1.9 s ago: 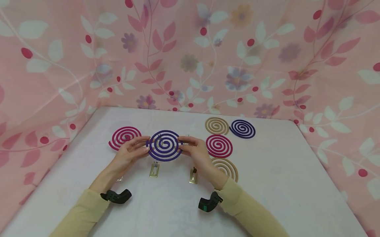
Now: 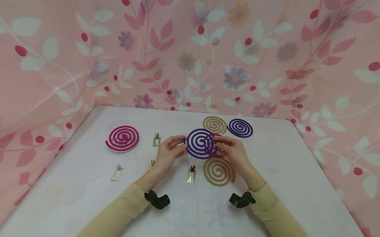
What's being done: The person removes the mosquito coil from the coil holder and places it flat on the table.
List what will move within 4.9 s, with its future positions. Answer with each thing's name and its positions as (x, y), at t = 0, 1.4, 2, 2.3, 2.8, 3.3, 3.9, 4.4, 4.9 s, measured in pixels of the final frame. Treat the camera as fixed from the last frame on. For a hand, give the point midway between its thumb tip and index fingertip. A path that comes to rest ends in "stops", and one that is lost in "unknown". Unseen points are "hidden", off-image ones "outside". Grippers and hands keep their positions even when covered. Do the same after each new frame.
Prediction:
purple mosquito coil: (201, 144) (218, 138) (222, 136) (226, 134) (231, 132) (235, 133) (238, 137) (238, 139) (239, 140)
left hand: (184, 141) (201, 133) (205, 132) (209, 131) (214, 129) (220, 131) (223, 137) (224, 139) (224, 140)
right hand: (214, 141) (231, 133) (236, 132) (239, 131) (243, 129) (248, 130) (250, 133) stops

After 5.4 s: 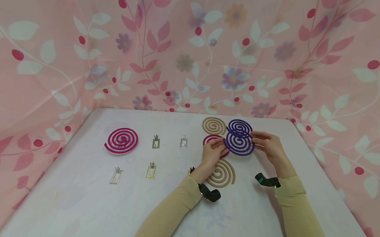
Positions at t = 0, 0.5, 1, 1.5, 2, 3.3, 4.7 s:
purple mosquito coil: (240, 143) (242, 145) (243, 147) (244, 147) stops
left hand: (225, 142) (227, 146) (229, 148) (229, 148) (230, 149) (234, 154) (235, 153)
right hand: (253, 136) (256, 137) (255, 138) (258, 138) stops

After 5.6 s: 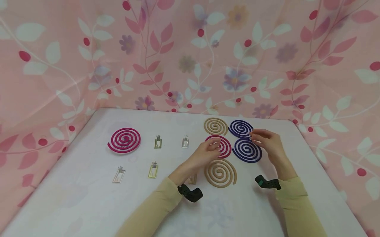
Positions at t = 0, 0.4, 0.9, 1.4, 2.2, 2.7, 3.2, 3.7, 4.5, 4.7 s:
left hand: (220, 146) (196, 146) (142, 129) (108, 127) (100, 135) (106, 137) (106, 137) (107, 137) (108, 134) (108, 134)
right hand: (253, 133) (240, 134) (207, 132) (165, 125) (142, 131) (138, 139) (137, 143) (136, 143) (137, 141) (138, 141)

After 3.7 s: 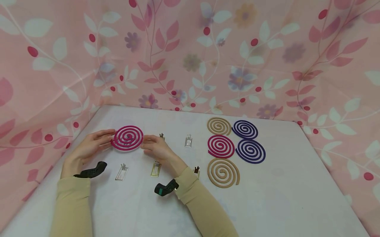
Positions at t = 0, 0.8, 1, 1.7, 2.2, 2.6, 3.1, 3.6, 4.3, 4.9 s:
magenta mosquito coil: (128, 138) (129, 135) (129, 135) (131, 132) (136, 131) (140, 129) (144, 128) (146, 128) (150, 126) (152, 125)
left hand: (111, 134) (111, 132) (111, 131) (112, 127) (117, 126) (122, 125) (127, 124) (130, 125) (133, 124) (135, 123)
right hand: (139, 141) (140, 139) (141, 138) (145, 134) (148, 133) (154, 129) (158, 127) (159, 127) (163, 124) (165, 124)

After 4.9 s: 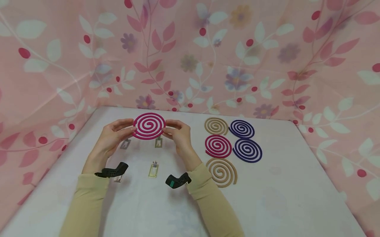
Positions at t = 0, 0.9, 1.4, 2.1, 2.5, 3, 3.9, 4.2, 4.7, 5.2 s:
magenta mosquito coil: (149, 126) (160, 129) (172, 134) (187, 141) (195, 146) (206, 151) (228, 157) (237, 159) (246, 163) (250, 167)
left hand: (132, 124) (144, 126) (157, 131) (173, 138) (182, 143) (192, 147) (215, 154) (223, 157) (231, 163) (235, 169)
right hand: (162, 124) (173, 129) (185, 133) (201, 140) (210, 145) (220, 150) (242, 156) (250, 158) (259, 160) (264, 161)

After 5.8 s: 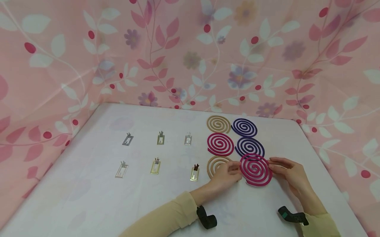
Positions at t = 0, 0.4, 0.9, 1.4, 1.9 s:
left hand: (242, 171) (245, 175) stops

